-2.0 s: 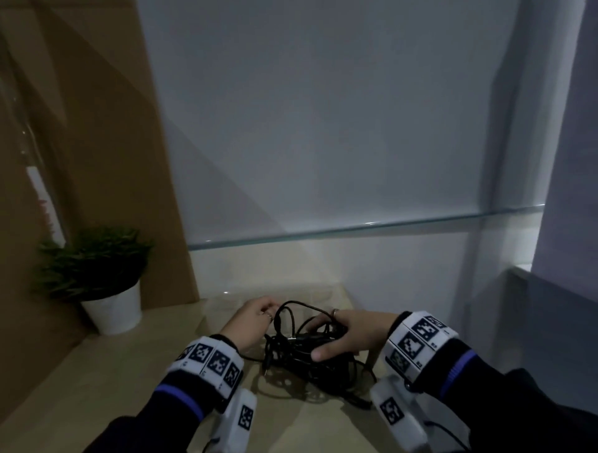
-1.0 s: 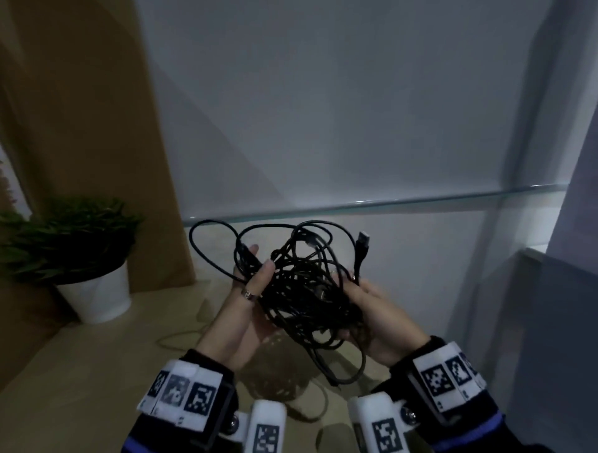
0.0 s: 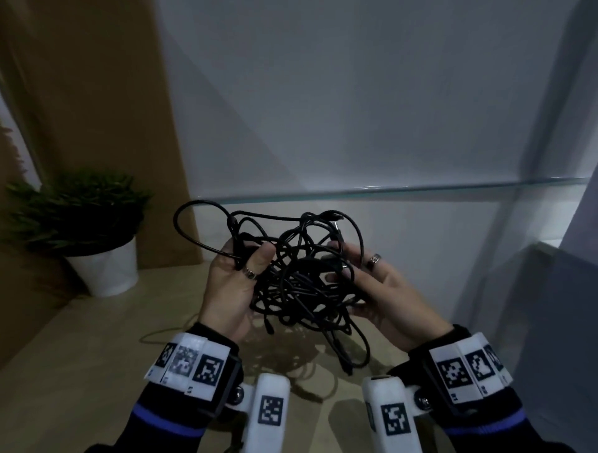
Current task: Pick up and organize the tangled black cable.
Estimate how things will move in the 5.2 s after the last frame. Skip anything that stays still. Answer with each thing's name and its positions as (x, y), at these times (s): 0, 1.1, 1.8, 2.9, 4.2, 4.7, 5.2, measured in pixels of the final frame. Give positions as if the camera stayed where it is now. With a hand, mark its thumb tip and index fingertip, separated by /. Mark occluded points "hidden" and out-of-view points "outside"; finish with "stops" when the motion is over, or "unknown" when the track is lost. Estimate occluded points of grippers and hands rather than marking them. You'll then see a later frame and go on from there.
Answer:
tangled black cable bundle: (297, 278) (301, 274) (286, 261) (296, 265) (285, 255) (283, 259) (276, 252)
left hand: (279, 250)/(264, 249) (267, 244)/(288, 264) (251, 238)/(278, 251) (257, 240)/(273, 258) (257, 230)/(281, 246) (250, 232)/(277, 243) (249, 233)/(259, 235)
right hand: (337, 267)/(330, 246) (357, 233)/(351, 204) (352, 256)/(361, 246) (354, 245)/(364, 249) (353, 242)/(341, 224) (324, 245)/(329, 244) (344, 246)/(350, 253)

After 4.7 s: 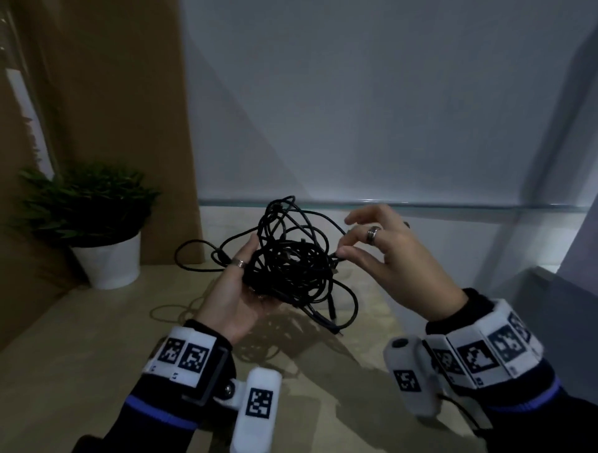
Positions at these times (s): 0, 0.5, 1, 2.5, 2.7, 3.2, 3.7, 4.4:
tangled black cable bundle: (290, 264) (283, 257) (286, 250) (288, 253) (290, 252) (280, 247) (260, 235) (284, 247)
left hand: (258, 236)/(282, 249) (257, 237)/(265, 240) (265, 252)/(243, 238) (253, 288)/(250, 239) (256, 287)/(266, 253) (239, 281)/(238, 255) (206, 258)/(216, 239) (253, 266)/(275, 261)
right hand: (331, 254)/(335, 254) (350, 256)/(355, 264) (336, 263)/(338, 273) (343, 279)/(342, 281) (340, 275)/(353, 283) (330, 270)/(340, 281) (376, 262)/(383, 274) (336, 269)/(331, 269)

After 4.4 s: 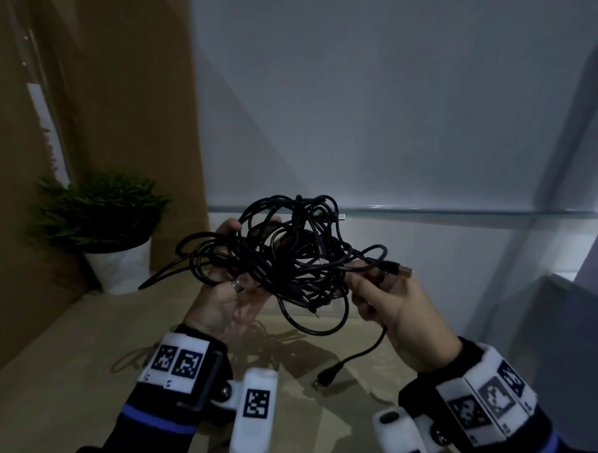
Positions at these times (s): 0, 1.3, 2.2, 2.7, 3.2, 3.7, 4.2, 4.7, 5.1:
tangled black cable bundle: (292, 254) (295, 257) (297, 284) (293, 263) (295, 265) (299, 278) (279, 273) (303, 266) (310, 278)
left hand: (261, 273)/(282, 268) (271, 257)/(257, 222) (277, 286)/(260, 246) (283, 267)/(287, 281) (286, 256)/(291, 249) (275, 264)/(286, 258) (266, 247)/(257, 244) (287, 268)/(278, 231) (290, 274)/(278, 229)
right hand: (344, 277)/(338, 277) (349, 276)/(358, 288) (298, 254)/(284, 239) (299, 215)/(297, 217) (325, 189)/(324, 207) (323, 210)/(329, 220) (376, 206)/(377, 214) (342, 243)/(330, 249) (325, 266)/(336, 277)

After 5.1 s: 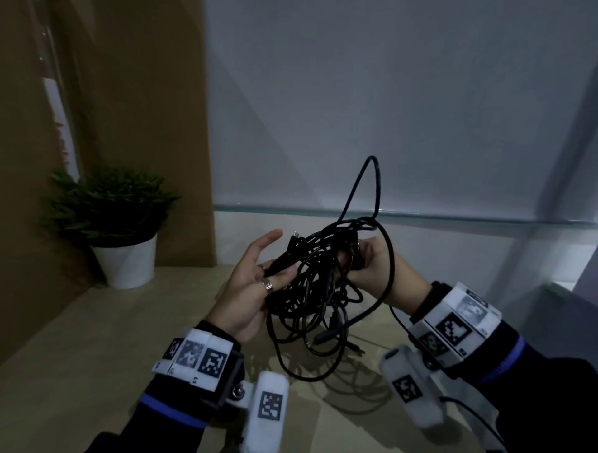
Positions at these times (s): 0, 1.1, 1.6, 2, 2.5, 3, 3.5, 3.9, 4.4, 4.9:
tangled black cable bundle: (316, 278) (333, 290) (334, 287) (330, 289) (327, 295) (353, 293) (373, 280) (352, 284) (322, 295) (380, 296)
left hand: (298, 273)/(286, 229) (305, 294)/(313, 274) (306, 271)/(314, 265) (308, 267)/(308, 266) (250, 233)/(260, 255) (233, 231)/(246, 227) (245, 249)/(236, 275) (315, 296)/(322, 292) (286, 254)/(287, 261) (275, 249)/(263, 274)
right hand: (330, 267)/(342, 278) (339, 303)/(324, 302) (337, 284)/(355, 293) (331, 297)/(348, 294) (346, 287)/(348, 296) (374, 268)/(380, 290) (389, 250)/(384, 271) (366, 256)/(354, 265) (335, 268)/(334, 290) (368, 262)/(382, 268)

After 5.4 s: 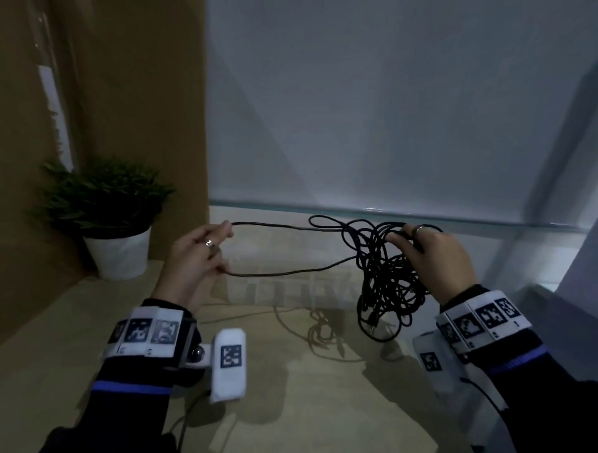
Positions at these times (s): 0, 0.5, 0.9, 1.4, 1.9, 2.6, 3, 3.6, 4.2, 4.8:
tangled black cable bundle: (388, 276) (375, 272) (369, 261) (385, 263) (380, 271) (352, 261) (317, 260) (299, 316) (307, 322) (318, 285)
left hand: (228, 221)/(230, 233) (192, 211)/(185, 207) (202, 228)/(203, 225) (207, 223)/(208, 233) (189, 215)/(183, 223) (276, 260)/(278, 235) (268, 244)/(267, 244) (258, 257)/(258, 262) (280, 265)/(280, 271) (283, 274)/(284, 282)
right hand: (388, 235)/(397, 243) (368, 234)/(379, 240) (381, 216)/(383, 233) (400, 216)/(398, 232) (379, 232)/(388, 241) (343, 237)/(357, 250) (308, 250)/(321, 256) (308, 271)/(296, 265) (315, 278)/(301, 296) (339, 270)/(328, 261)

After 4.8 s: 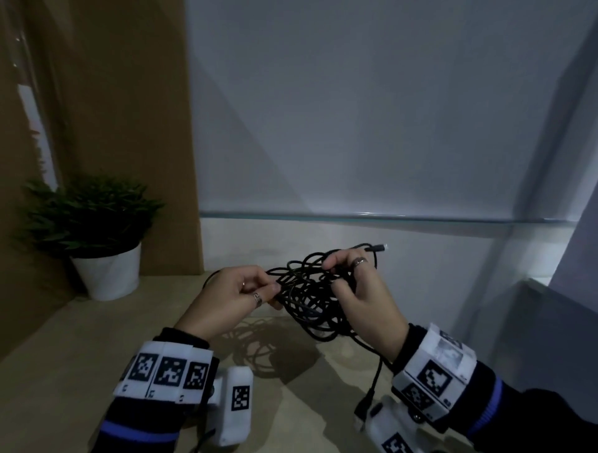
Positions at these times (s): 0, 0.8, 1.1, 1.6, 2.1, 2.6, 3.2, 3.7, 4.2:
tangled black cable bundle: (313, 294) (307, 274) (313, 292) (323, 321) (330, 332) (325, 334) (322, 338) (271, 292) (255, 296)
left hand: (276, 284)/(278, 293) (262, 249)/(263, 256) (270, 255)/(273, 261) (281, 294)/(288, 289) (299, 327)/(303, 331) (292, 317)/(303, 323) (317, 303)/(288, 311) (235, 264)/(238, 277) (212, 262)/(217, 270)
right hand: (333, 278)/(322, 269) (365, 211)/(356, 218) (331, 256)/(318, 256) (339, 277)/(338, 271) (349, 317)/(342, 292) (339, 317)/(340, 301) (350, 272)/(341, 276) (407, 239)/(409, 242) (409, 233)/(407, 249)

